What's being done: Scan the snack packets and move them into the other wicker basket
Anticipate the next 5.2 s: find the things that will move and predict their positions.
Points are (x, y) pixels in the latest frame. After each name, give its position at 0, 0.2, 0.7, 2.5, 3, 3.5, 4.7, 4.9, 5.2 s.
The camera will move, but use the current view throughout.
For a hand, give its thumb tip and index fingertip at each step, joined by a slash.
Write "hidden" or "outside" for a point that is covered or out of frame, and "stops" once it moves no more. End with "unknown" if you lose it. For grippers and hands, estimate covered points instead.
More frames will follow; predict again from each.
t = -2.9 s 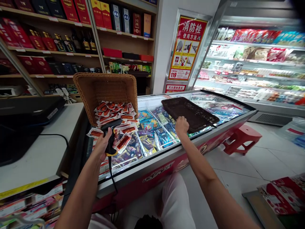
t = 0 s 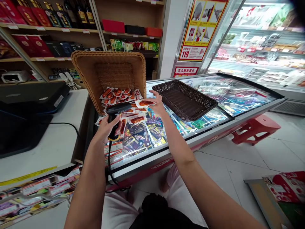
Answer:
black barcode scanner: (117, 111) (114, 110) (116, 112) hidden (108, 109) hidden (114, 111) stops
sausage snack packet: (145, 103) (146, 101) (144, 105) (179, 106) stops
sausage snack packet: (137, 120) (137, 120) (137, 120) (136, 120) (141, 102) (140, 103) stops
right hand: (142, 103)/(143, 100) (144, 103)/(143, 100) (144, 107)/(143, 107) (138, 123)/(139, 115) (140, 105)/(147, 101) stops

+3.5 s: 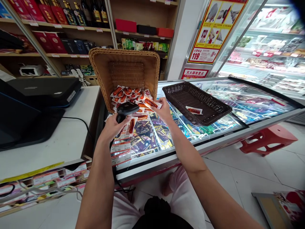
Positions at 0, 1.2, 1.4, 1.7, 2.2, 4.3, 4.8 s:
black barcode scanner: hidden (126, 109) (126, 109) (126, 109) (120, 105) (125, 109) (104, 106)
sausage snack packet: (151, 103) (152, 104) (152, 104) (152, 104) (148, 106) (172, 93) (200, 113)
right hand: (151, 107)/(157, 103) (151, 107)/(156, 102) (152, 107)/(156, 102) (152, 107)/(156, 102) (148, 110)/(156, 107) (172, 99)/(175, 96) (137, 113)/(143, 117)

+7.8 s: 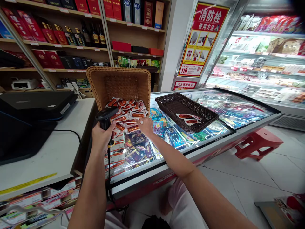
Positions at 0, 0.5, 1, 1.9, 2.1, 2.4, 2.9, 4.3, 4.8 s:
black barcode scanner: (106, 116) (115, 117) (125, 119) (123, 117) (114, 117) (98, 115) (94, 116) (111, 117) (129, 120)
sausage snack packet: hidden (153, 117) (154, 118) (146, 108) (146, 107) (174, 104) (178, 113) stops
sausage snack packet: (133, 128) (133, 128) (133, 128) (133, 128) (133, 128) (133, 128) (133, 128) (147, 130) (149, 112)
left hand: (119, 121)/(110, 124) (126, 124)/(117, 126) (132, 130)/(123, 131) (132, 127)/(123, 130) unknown
right hand: (136, 120)/(138, 125) (154, 108)/(154, 110) (157, 105)/(158, 113) (150, 110)/(157, 114) (151, 110)/(157, 114) (172, 107)/(174, 111) (135, 134)/(136, 128) (143, 130)/(147, 125) (146, 114)/(148, 110)

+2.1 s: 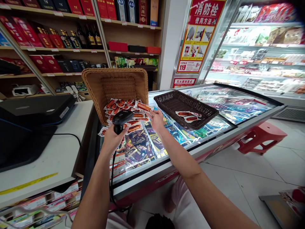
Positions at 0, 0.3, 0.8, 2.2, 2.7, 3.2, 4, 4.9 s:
black barcode scanner: (112, 118) (95, 118) (90, 119) (108, 118) (127, 121) (122, 120) (96, 118) (101, 119)
sausage snack packet: (144, 107) (172, 102) (177, 111) (177, 111) (177, 111) (177, 111) hidden hidden
sausage snack packet: (135, 127) (135, 127) (135, 127) (145, 130) (146, 111) (153, 109) hidden hidden
right hand: (149, 109)/(156, 114) (171, 105)/(173, 109) (134, 134)/(135, 128) (142, 130)/(146, 125) (144, 114)/(146, 110) (153, 105)/(155, 106) (127, 131)/(126, 127) (135, 118)/(136, 112)

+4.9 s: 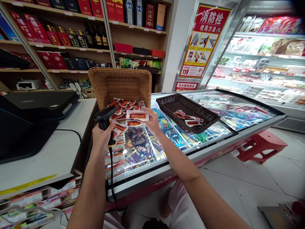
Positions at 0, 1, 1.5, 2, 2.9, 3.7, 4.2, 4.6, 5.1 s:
black barcode scanner: (104, 117) (123, 118) (123, 118) (123, 118) (97, 116) (111, 116) (112, 115) (123, 117) (125, 118)
sausage snack packet: (137, 116) (147, 109) (147, 109) (147, 109) (180, 104) hidden hidden hidden hidden
sausage snack packet: hidden hidden hidden hidden (140, 116) (142, 118) (149, 109) stops
left hand: (119, 120)/(110, 124) (132, 129)/(122, 131) (132, 129)/(123, 131) (132, 128)/(123, 130) (112, 118)/(104, 123) (123, 121)/(114, 124) (126, 122)/(117, 123) (133, 127)/(122, 129) (134, 128)/(126, 131)
right hand: (137, 119)/(139, 112) (153, 114)/(147, 110) (153, 114)/(147, 111) (152, 114)/(146, 111) (182, 106)/(180, 99) (142, 118)/(144, 118) (149, 110)/(152, 110) (152, 109)/(152, 104) (152, 110)/(150, 106)

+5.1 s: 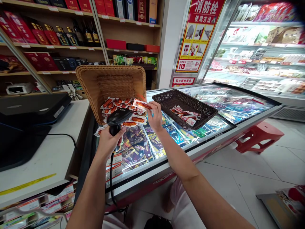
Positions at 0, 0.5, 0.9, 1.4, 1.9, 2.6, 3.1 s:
black barcode scanner: (118, 118) (119, 118) (120, 118) (78, 119) (109, 117) (115, 118) (117, 118)
sausage snack packet: (143, 105) (142, 105) (143, 105) (178, 110) hidden hidden hidden
sausage snack packet: (138, 119) (138, 119) (138, 119) (138, 119) (141, 114) (142, 106) (143, 105)
left hand: (128, 129)/(120, 132) (129, 129)/(120, 133) (129, 128)/(120, 131) (96, 116)/(89, 125) (121, 124)/(112, 127) (126, 127)/(117, 130) (127, 127)/(118, 131)
right hand: (147, 108)/(145, 104) (146, 108)/(144, 105) (148, 107)/(146, 105) (158, 106)/(158, 104) (143, 116)/(143, 111) (144, 108)/(147, 103) (144, 108)/(147, 103)

